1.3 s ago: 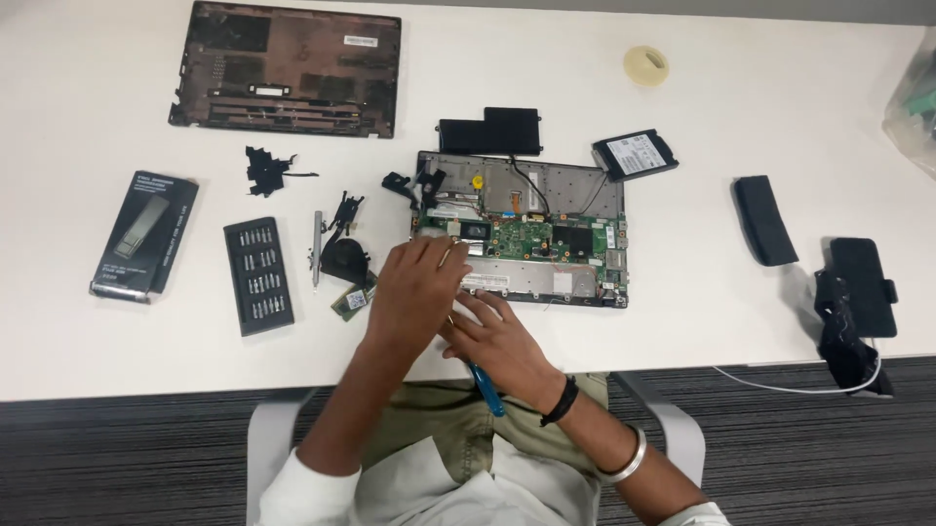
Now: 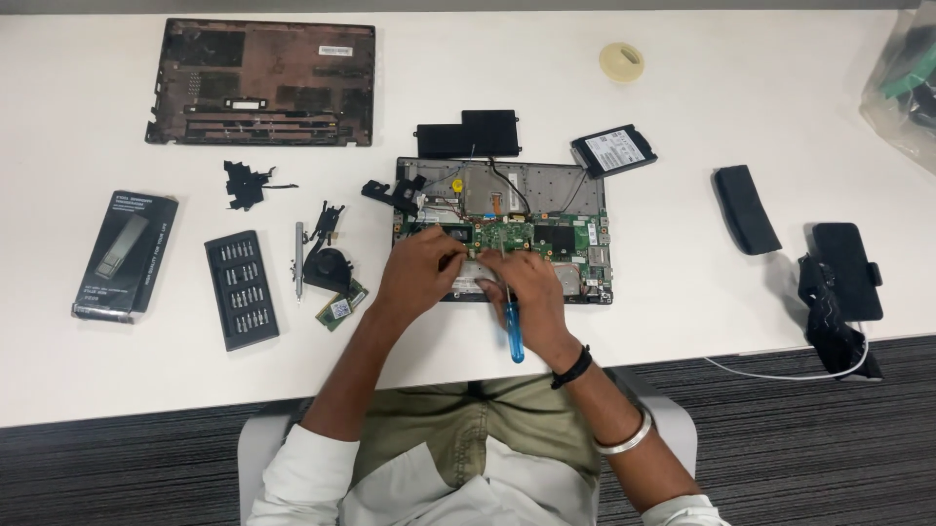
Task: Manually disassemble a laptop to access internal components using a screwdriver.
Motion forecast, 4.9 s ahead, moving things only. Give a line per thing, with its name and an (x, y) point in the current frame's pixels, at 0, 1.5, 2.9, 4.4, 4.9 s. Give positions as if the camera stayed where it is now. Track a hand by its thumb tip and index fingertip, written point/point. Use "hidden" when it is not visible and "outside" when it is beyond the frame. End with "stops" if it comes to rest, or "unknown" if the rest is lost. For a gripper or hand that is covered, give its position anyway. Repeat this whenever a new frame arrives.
blue-handled screwdriver: (513, 324) (526, 309) stops
thin black cable with connector: hidden hidden (394, 283) (386, 343) (378, 351)
left hand: (461, 257)/(461, 254) (463, 253)/(462, 247) (356, 244)/(351, 237) (398, 329)/(402, 308) (335, 426)/(370, 385)
right hand: (487, 274)/(487, 253) (510, 271)/(498, 251) stops

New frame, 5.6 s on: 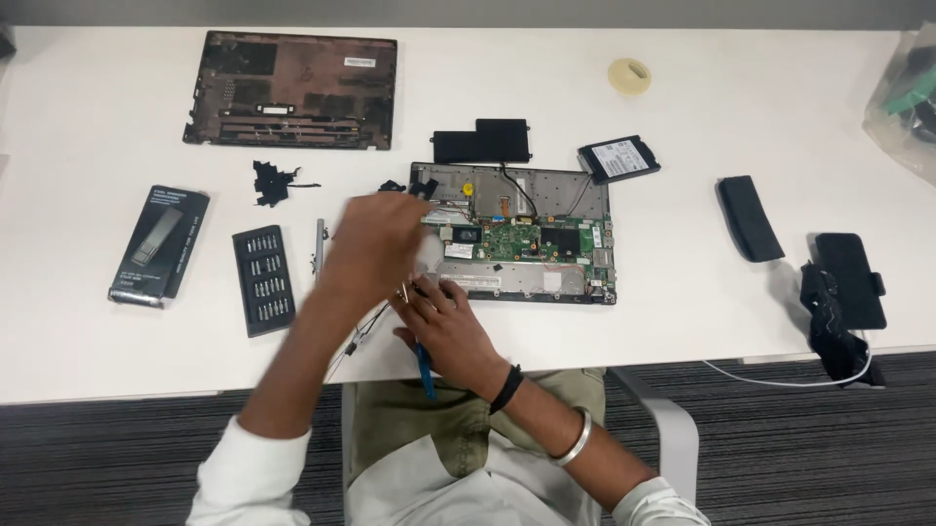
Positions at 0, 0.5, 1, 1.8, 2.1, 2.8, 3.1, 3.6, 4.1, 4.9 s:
blue-handled screwdriver: (423, 359) (557, 330) (574, 301) (582, 344) (621, 322) (560, 305) (564, 303) (569, 302) (569, 303) (580, 299)
thin black cable with connector: (364, 327) (364, 327) (364, 327) (364, 327) (364, 327) (364, 327) (364, 327) (364, 327) (364, 327) (431, 322)
small wireless card with white label: (459, 251) (459, 251) (459, 251) (459, 251) (471, 250) (460, 251) (465, 219) (357, 166) hidden hidden
left hand: (424, 231)/(428, 212) (482, 213)/(481, 215) (476, 204)/(486, 199) (469, 194)/(468, 192) (477, 249)/(473, 237) (452, 258)/(458, 246) (452, 223)/(457, 222) (342, 168)/(345, 155) (384, 182)/(381, 167) (454, 261)/(450, 242)
right hand: (401, 334)/(396, 299) (543, 295)/(530, 273) (551, 264)/(570, 251) (535, 336)/(538, 315) (586, 303)/(557, 274) (535, 268)/(537, 264) (537, 266)/(538, 261) (540, 264)/(538, 262) (541, 265)/(538, 263) (557, 261)/(560, 254)

